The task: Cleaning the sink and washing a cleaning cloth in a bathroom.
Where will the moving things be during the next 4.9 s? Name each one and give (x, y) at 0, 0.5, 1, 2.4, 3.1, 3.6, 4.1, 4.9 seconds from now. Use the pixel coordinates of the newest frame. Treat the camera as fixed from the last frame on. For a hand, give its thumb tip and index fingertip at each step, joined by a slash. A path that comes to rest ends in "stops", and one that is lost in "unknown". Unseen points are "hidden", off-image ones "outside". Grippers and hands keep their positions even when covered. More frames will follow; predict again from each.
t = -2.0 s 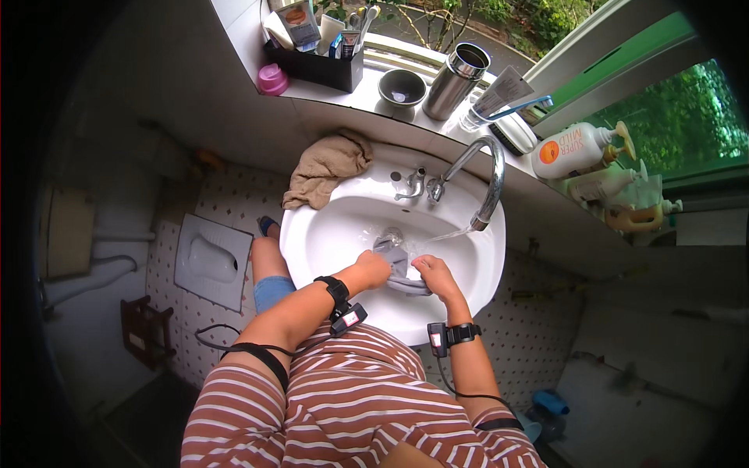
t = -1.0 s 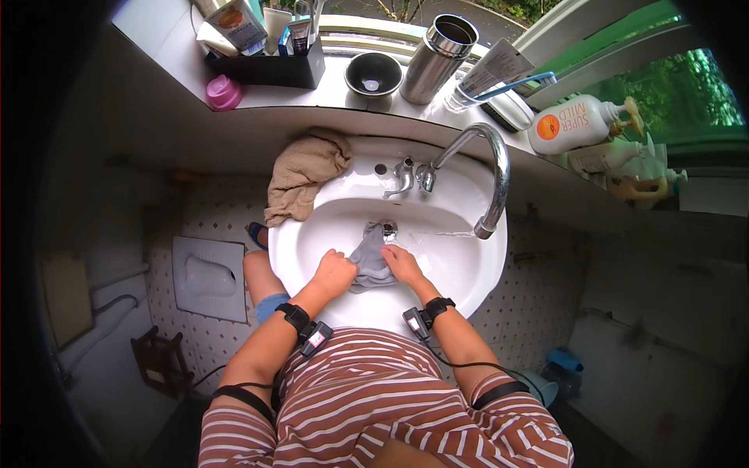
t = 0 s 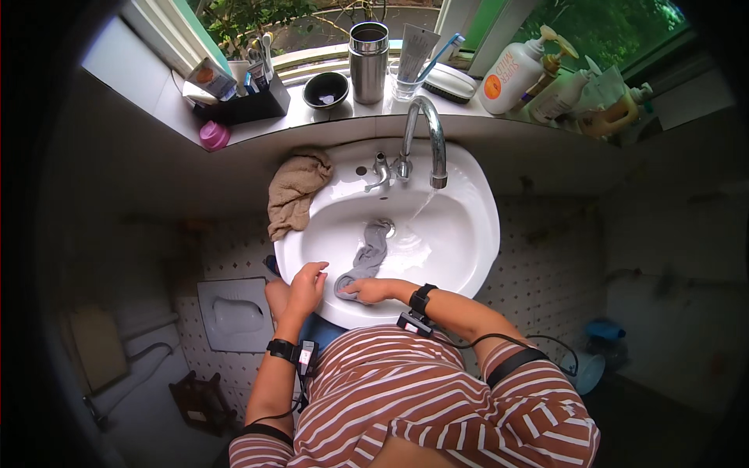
gray cleaning cloth: (367, 259) (357, 234) (407, 239) (405, 236) (438, 253) (440, 256) (428, 239) (419, 227)
left hand: (325, 277)/(327, 266) (315, 270)/(320, 262) (329, 283)/(331, 279) (353, 278)/(355, 273) (367, 253)/(373, 242) (384, 236)/(392, 229) (400, 225)/(403, 215) (417, 230)/(409, 226)
right hand: (364, 296)/(342, 291) (327, 261)/(315, 244) (448, 225)/(444, 217) (446, 237)/(440, 232) (469, 243)/(477, 238) (473, 259)/(475, 255) (444, 224)/(438, 227) (430, 198)/(426, 189)

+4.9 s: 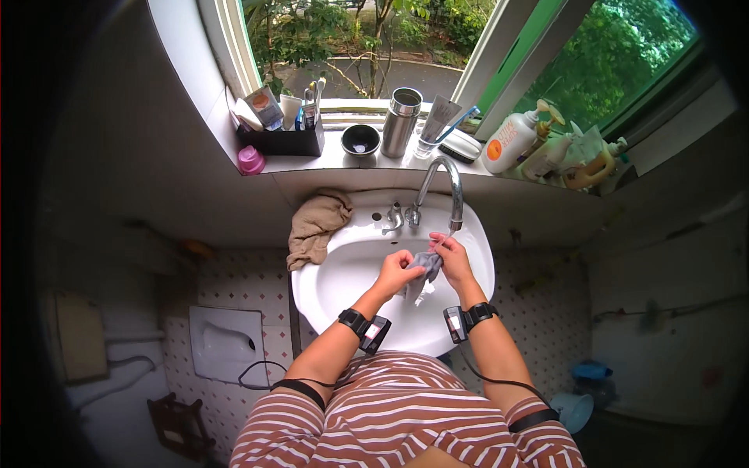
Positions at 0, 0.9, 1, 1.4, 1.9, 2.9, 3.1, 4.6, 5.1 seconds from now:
gray cleaning cloth: (424, 269) (410, 271) (410, 270) (398, 266) (401, 277) (400, 264) (402, 264) (411, 273) (409, 282)
left hand: (423, 271)/(415, 267) (403, 259)/(398, 260) (399, 255)/(395, 258) (381, 250)/(378, 256) (421, 265)/(417, 252) (384, 231)/(389, 230) (383, 239)/(386, 239) (390, 247)/(391, 254) (416, 256)/(421, 260)
right hand: (434, 243)/(430, 236) (429, 255)/(425, 243) (428, 252)/(423, 240) (421, 246)/(417, 238) (413, 251)/(408, 238) (432, 266)/(431, 265) (435, 255)/(430, 254) (446, 256)/(439, 254) (421, 252)/(421, 246)

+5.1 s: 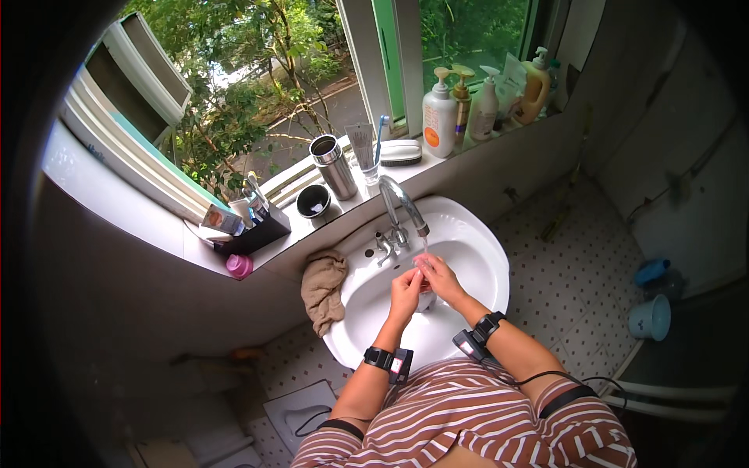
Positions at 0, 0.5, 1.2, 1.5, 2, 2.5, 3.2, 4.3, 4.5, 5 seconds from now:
gray cleaning cloth: (425, 295) (426, 281) (442, 289) (441, 291) (429, 296) (428, 289) (449, 299) (433, 282) (424, 281) (417, 276)
left hand: (418, 270)/(425, 270) (418, 281)/(428, 284) (416, 283)/(418, 285) (426, 276)/(439, 282) (413, 287)/(426, 291) (414, 276)/(424, 278) (456, 293)/(467, 296) (430, 275)/(433, 280) (416, 277)/(427, 274) (426, 278)/(422, 271)
right hand: (420, 264)/(420, 258) (428, 247)/(426, 253) (461, 238)/(458, 250) (466, 249)/(462, 255) (440, 249)/(432, 253) (416, 284)/(417, 281) (437, 276)/(428, 277) (435, 261)/(436, 266) (427, 263)/(430, 261) (424, 267)/(426, 266)

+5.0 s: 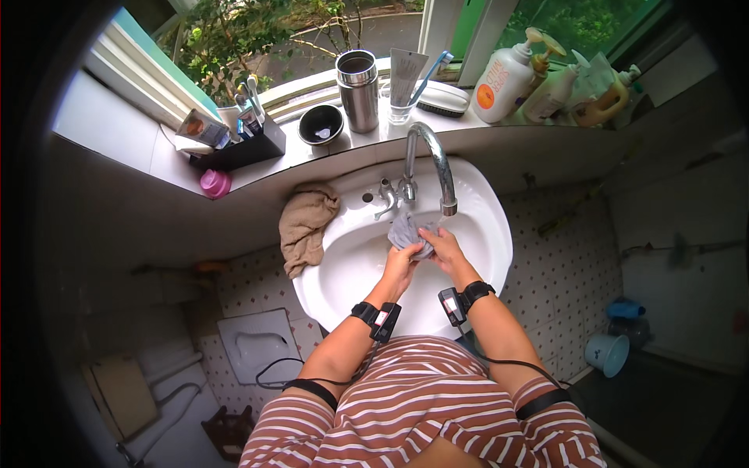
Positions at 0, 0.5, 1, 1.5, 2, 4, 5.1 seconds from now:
gray cleaning cloth: (411, 236) (422, 239) (420, 240) (413, 242) (437, 252) (431, 253) (440, 283)
left hand: (421, 243)/(417, 233) (404, 219)/(436, 230) (422, 226)/(438, 224) (426, 238)/(437, 241) (433, 241)/(437, 241) (425, 232)/(423, 242) (445, 297)/(442, 291)
right hand: (421, 230)/(422, 228) (428, 227)/(426, 225) (405, 259)/(407, 238) (433, 224)/(429, 228) (450, 229)/(444, 234) (430, 228)/(429, 227) (434, 267)/(433, 271)

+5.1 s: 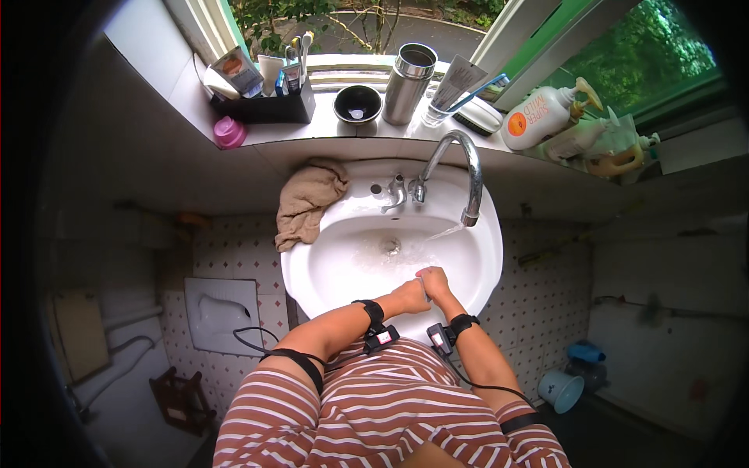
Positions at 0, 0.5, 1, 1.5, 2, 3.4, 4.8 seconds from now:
gray cleaning cloth: (424, 289) (453, 295) (443, 297) (444, 293) (444, 292) (334, 199) (366, 211)
left hand: (426, 303)/(424, 297) (405, 200)/(402, 182) (408, 206)/(419, 195) (381, 267)/(383, 254) (383, 268)/(377, 269) (297, 168)/(311, 159) (381, 157)/(395, 167)
right hand: (420, 272)/(418, 276) (465, 271)/(463, 268) (452, 287)/(453, 282) (447, 297)/(450, 287) (448, 292)/(451, 286) (450, 301)/(450, 302) (447, 306)/(448, 307)

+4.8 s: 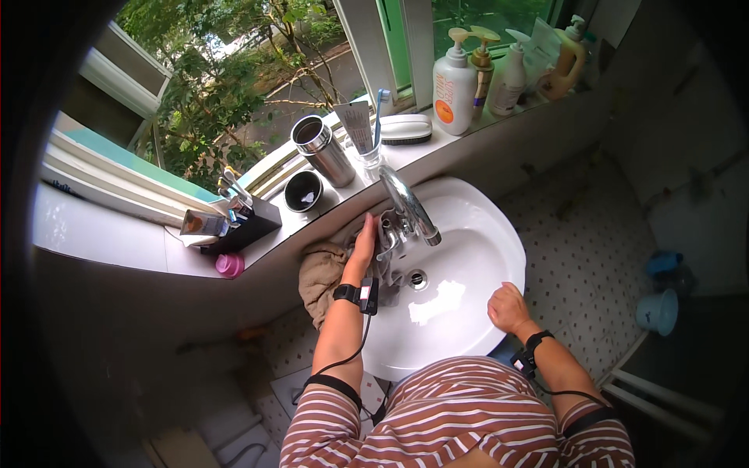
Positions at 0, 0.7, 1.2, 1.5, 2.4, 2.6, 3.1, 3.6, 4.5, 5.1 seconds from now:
gray cleaning cloth: (377, 262) (368, 269) (370, 263) (367, 265) (369, 263) (368, 264) (376, 259) (367, 269) (373, 272) (380, 281)
left hand: (361, 211)/(381, 210) (365, 261)/(358, 241) (362, 248)/(359, 226) (353, 247)/(351, 224) (364, 260)/(357, 246) (374, 267)/(364, 254) (394, 267)/(391, 248) (382, 273)/(381, 254) (378, 287)/(385, 272) (386, 293)/(384, 287)

